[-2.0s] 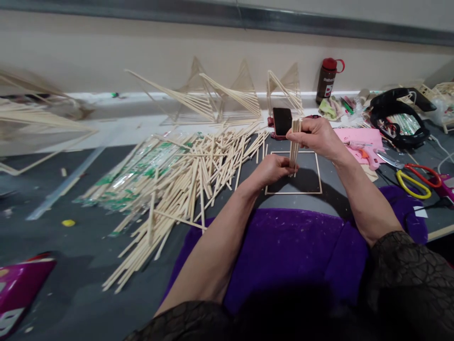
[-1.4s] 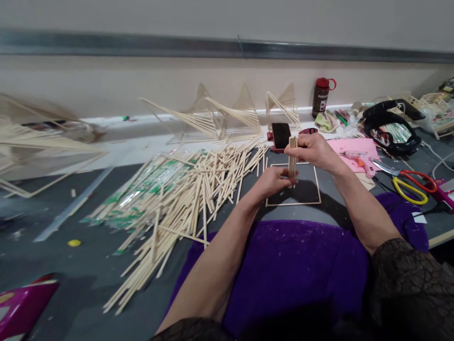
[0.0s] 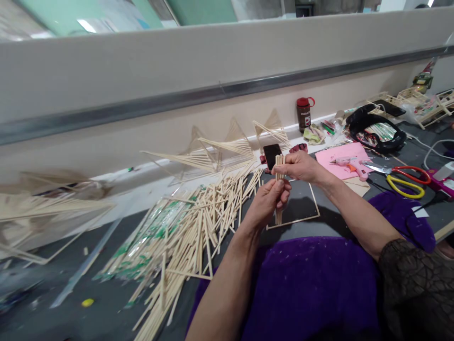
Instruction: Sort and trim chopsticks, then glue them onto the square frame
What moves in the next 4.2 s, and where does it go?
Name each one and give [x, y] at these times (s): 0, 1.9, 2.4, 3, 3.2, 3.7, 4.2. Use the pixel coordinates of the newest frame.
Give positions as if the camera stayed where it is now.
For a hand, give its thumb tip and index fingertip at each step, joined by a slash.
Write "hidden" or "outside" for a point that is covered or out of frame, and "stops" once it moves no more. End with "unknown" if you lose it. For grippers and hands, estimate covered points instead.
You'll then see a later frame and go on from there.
bundle of wooden chopsticks: [279, 188] [268, 191] [243, 208] stops
scissors with yellow and red handles: [399, 176] hidden [286, 180] [283, 184] [283, 184] [282, 188] [282, 188]
left hand: [287, 179]/[288, 189] [279, 173]/[282, 183] [251, 192]/[259, 202] [250, 198]/[258, 210] [253, 198]/[258, 211] [255, 199]/[260, 214] [256, 201]/[261, 216]

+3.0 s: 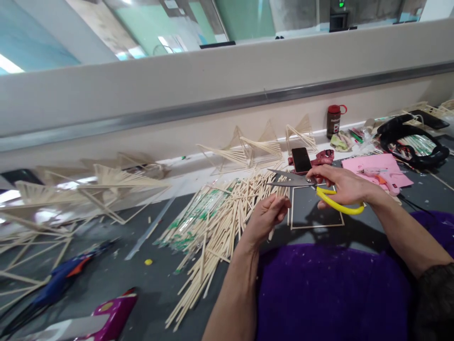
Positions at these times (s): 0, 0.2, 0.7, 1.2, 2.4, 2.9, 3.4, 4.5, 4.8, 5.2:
bundle of wooden chopsticks: [277, 207] [278, 206] [279, 207] [278, 208] [282, 207] [288, 202] [268, 208] [276, 198] stops
scissors with yellow and red handles: [317, 188] [317, 188] [316, 191] [315, 192] [315, 190] [321, 186] [330, 181] [313, 190] stops
left hand: [286, 196]/[288, 208] [288, 197]/[288, 210] [291, 198]/[291, 212] [291, 200]/[291, 214] [293, 200]/[292, 211] [297, 194]/[300, 197] [275, 187]/[279, 190] [285, 194]/[285, 196] stops
right hand: [317, 208]/[307, 180] [317, 208]/[307, 181] [316, 211]/[306, 185] [316, 213]/[305, 186] [318, 197]/[303, 187] [321, 192]/[309, 182] [332, 193]/[314, 178] [310, 206]/[302, 179] [310, 208]/[300, 179] [314, 200]/[300, 181]

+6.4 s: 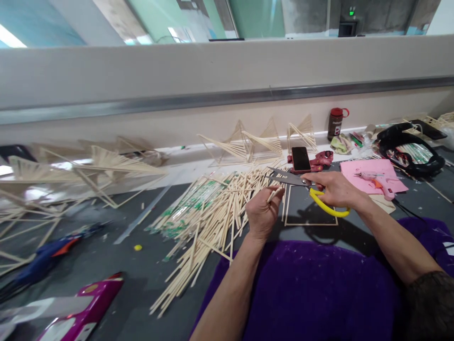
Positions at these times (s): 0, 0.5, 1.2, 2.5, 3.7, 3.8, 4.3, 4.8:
right hand: [311, 195]/[300, 179] [309, 198]/[302, 179] [313, 193]/[302, 180] [310, 195]/[300, 182] [310, 194]/[301, 184] [310, 194]/[301, 185] [305, 201]/[301, 182] [304, 202]/[298, 181]

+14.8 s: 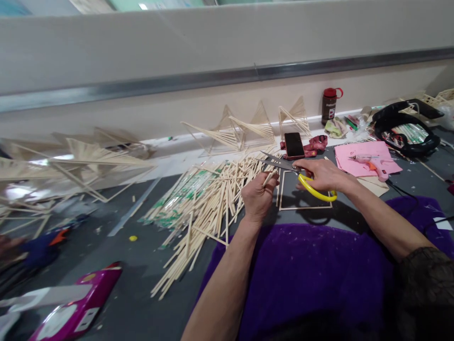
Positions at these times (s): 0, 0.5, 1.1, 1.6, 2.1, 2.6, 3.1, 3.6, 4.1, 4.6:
bundle of wooden chopsticks: [268, 177] [269, 178] [268, 177] [266, 179] [251, 177] [271, 156] [273, 160] [284, 161] [285, 161] [278, 162]
scissors with yellow and red handles: [298, 173] [299, 173] [299, 172] [301, 165] [337, 136] [350, 164] [406, 168] [416, 180] [413, 173] [410, 176]
left hand: [274, 177]/[278, 178] [276, 176]/[279, 178] [275, 176]/[277, 179] [273, 175]/[276, 179] [252, 149]/[253, 156] [277, 124]/[285, 139] [287, 133]/[291, 150] [302, 143]/[302, 153] [303, 142]/[302, 154] [286, 135]/[292, 145]
right hand: [299, 184]/[292, 170] [300, 182]/[293, 170] [301, 179]/[292, 169] [304, 170]/[295, 163] [310, 136]/[309, 137] [332, 163]/[339, 153] [397, 172]/[397, 159] [417, 184]/[415, 174] [414, 179]/[408, 167] [410, 174]/[407, 166]

